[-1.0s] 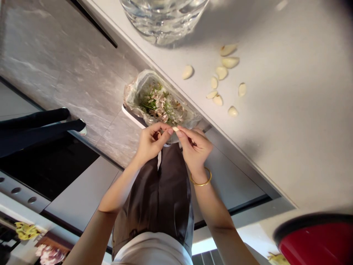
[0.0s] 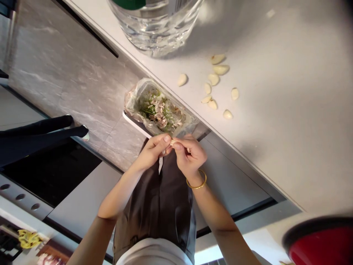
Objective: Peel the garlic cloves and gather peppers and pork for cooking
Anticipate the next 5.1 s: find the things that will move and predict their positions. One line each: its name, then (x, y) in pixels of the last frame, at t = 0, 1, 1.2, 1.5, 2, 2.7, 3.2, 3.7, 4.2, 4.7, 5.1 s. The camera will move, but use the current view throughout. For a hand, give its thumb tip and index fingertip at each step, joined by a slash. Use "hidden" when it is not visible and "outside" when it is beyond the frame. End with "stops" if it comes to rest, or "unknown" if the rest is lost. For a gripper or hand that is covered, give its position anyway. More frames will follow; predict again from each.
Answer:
slender garlic clove: (173, 142) (169, 133) (167, 135) (174, 137) (170, 132) (168, 144) (168, 143) (172, 146) (175, 139) (179, 140) (182, 135)
left hand: (171, 136)/(166, 151) (162, 134)/(165, 131) (162, 134)/(161, 139) (158, 129)/(155, 136) (169, 131)/(169, 129) (165, 142)/(167, 145) (161, 142)/(165, 139) (168, 145)/(168, 143) (172, 142)/(173, 142) (177, 144)/(177, 143) (169, 138)/(168, 136)
right hand: (175, 143)/(172, 141) (172, 137)/(167, 130) (170, 138)/(164, 133) (177, 137)/(175, 134) (171, 134)/(171, 129) (171, 138)/(173, 153) (172, 138)/(174, 153) (172, 137)/(180, 153) (175, 135)/(183, 148) (180, 133)/(188, 147) (185, 126)/(192, 143)

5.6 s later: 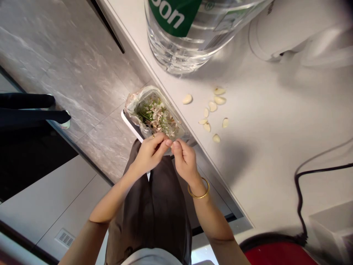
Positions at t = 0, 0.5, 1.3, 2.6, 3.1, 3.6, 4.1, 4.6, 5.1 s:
slender garlic clove: (172, 144) (164, 147) (165, 146) (173, 142) (168, 142) (172, 143) (169, 147) (166, 149) (162, 144)
left hand: (171, 142)/(168, 148) (161, 144)/(161, 149) (159, 144)/(163, 144) (158, 137)/(157, 140) (162, 141)/(163, 144) (165, 141)/(168, 135) (172, 151)/(164, 150) (165, 139)/(159, 156) (161, 141)/(156, 156)
right hand: (175, 142)/(174, 154) (167, 141)/(168, 156) (169, 144)/(169, 154) (176, 135)/(176, 155) (171, 137)/(174, 155) (170, 136)/(178, 152) (168, 141)/(172, 153) (170, 146)/(163, 156) (164, 145)/(159, 143)

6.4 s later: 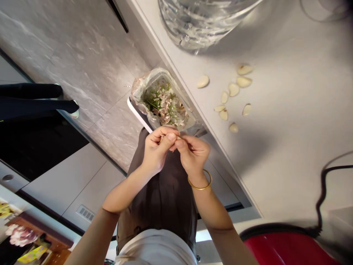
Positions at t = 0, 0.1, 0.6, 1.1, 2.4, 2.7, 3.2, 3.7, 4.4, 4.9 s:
slender garlic clove: (178, 138) (177, 137) (178, 134) (177, 130) (180, 137) (223, 117) (239, 117) stops
small garlic clove: hidden hidden hidden hidden hidden hidden hidden (177, 136) (177, 144) (175, 141)
left hand: (174, 133)/(176, 136) (173, 130)/(176, 134) (176, 129)/(173, 132) (175, 127)/(174, 127) (164, 128)/(162, 128) (165, 120)/(163, 128) (188, 142)/(190, 133) (177, 137)/(176, 135) (177, 144)/(169, 155) (173, 135)/(170, 150)
right hand: (175, 140)/(170, 143) (174, 139)/(170, 145) (176, 136)/(172, 137) (178, 133)/(173, 130) (179, 139)/(176, 134) (226, 120)/(210, 123) (208, 125)/(185, 116) (181, 132)/(176, 140) (181, 145)/(179, 153) (182, 137)/(175, 147)

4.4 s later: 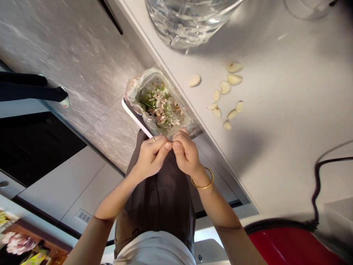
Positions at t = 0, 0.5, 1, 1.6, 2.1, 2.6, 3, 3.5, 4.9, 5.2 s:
small garlic clove: (172, 143) (169, 139) (168, 137) (172, 131) (168, 128) (165, 131) (163, 133) (167, 136) (164, 136) (179, 132)
left hand: (171, 143)/(164, 154) (166, 134)/(165, 149) (167, 135)/(164, 145) (167, 126)/(167, 125) (167, 130)/(167, 131) (166, 133)/(164, 132) (162, 135)/(161, 135) (165, 135)/(164, 136) (160, 136)/(158, 140) (159, 129)/(157, 134)
right hand: (175, 143)/(173, 152) (175, 136)/(169, 146) (170, 134)/(168, 137) (172, 131)/(170, 127) (171, 133)/(165, 126) (169, 133)/(164, 131) (168, 135)/(164, 134) (171, 135)/(169, 137) (169, 140)/(159, 139) (179, 134)/(177, 130)

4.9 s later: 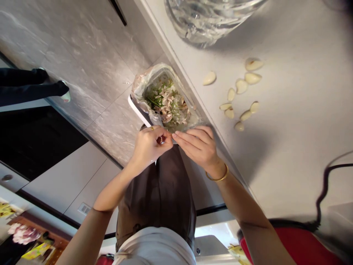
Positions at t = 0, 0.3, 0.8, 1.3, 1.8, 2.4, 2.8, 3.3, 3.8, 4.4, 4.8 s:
small garlic clove: (173, 137) (191, 134) (184, 132) (181, 137) (183, 137) (190, 133) (187, 134) (185, 132) (182, 133) (181, 132) (180, 135)
unpeeled garlic clove: hidden hidden (168, 142) (164, 144) (165, 143) (162, 139) (162, 143) hidden hidden (160, 139) (162, 141)
left hand: (168, 136)/(167, 141) (167, 130)/(165, 135) (181, 135)/(182, 134) (176, 138)/(178, 142) (184, 137)/(178, 139) (174, 131)/(173, 134) (171, 135)/(175, 133) (183, 139)/(181, 135) (176, 138)/(174, 141) (175, 132)/(172, 135) (175, 133)/(175, 133)
right hand: (178, 141)/(169, 140) (189, 135)/(188, 132) (186, 135)/(181, 131) (184, 139)/(180, 137) (186, 137)/(183, 134) (191, 134)/(190, 130) (189, 133)/(186, 130) (187, 133)/(185, 131) (182, 133)/(182, 132) (181, 133)/(180, 130) (182, 138)/(180, 134)

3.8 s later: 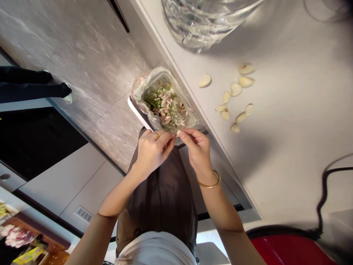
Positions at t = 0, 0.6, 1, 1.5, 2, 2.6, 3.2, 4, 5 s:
small garlic clove: (179, 133) (178, 132) (177, 135) (175, 141) (176, 148) (184, 143) (186, 138) (179, 138) (258, 70)
unpeeled garlic clove: hidden (157, 139) (159, 140) (159, 145) (160, 150) (159, 147) hidden hidden (177, 131)
left hand: (173, 138)/(171, 141) (172, 132)/(169, 134) (172, 133)/(172, 133) (174, 141)/(169, 149) (172, 148)/(165, 156) (177, 143)/(177, 141) (174, 145)/(179, 141) (171, 141)/(168, 147) (172, 129)/(183, 117)
right hand: (179, 132)/(179, 132) (178, 133)/(177, 130) (179, 138)/(177, 134) (179, 142)/(173, 140) (180, 149)/(176, 151) (184, 145)/(183, 144) (185, 140)/(187, 133) (179, 142)/(180, 135) (172, 133)/(176, 130)

